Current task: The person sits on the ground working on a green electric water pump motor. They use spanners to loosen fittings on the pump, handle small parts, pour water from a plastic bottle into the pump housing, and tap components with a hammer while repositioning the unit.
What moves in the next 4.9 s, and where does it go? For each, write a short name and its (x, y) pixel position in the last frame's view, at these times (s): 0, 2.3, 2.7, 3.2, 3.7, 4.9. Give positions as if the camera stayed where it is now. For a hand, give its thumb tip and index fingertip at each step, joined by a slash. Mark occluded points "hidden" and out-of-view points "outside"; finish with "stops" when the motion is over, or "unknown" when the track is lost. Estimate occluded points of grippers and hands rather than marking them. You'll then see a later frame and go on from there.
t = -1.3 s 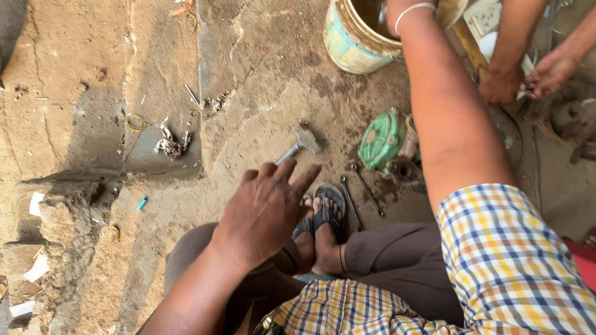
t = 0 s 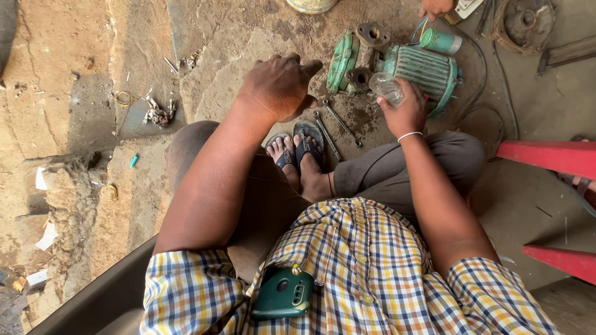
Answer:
metal spanner: (328, 136) (328, 136) (328, 136) (329, 143) (278, 84) (324, 121)
left hand: (315, 102)/(317, 61) (284, 129)/(280, 93) (323, 155)/(318, 149) (345, 186)/(343, 182) (284, 122)/(283, 120) (262, 133)/(269, 122)
right hand: (379, 99)/(396, 79) (387, 44)/(411, 23) (382, 67)/(409, 49) (365, 85)/(393, 70) (363, 64)/(390, 43) (335, 65)/(362, 45)

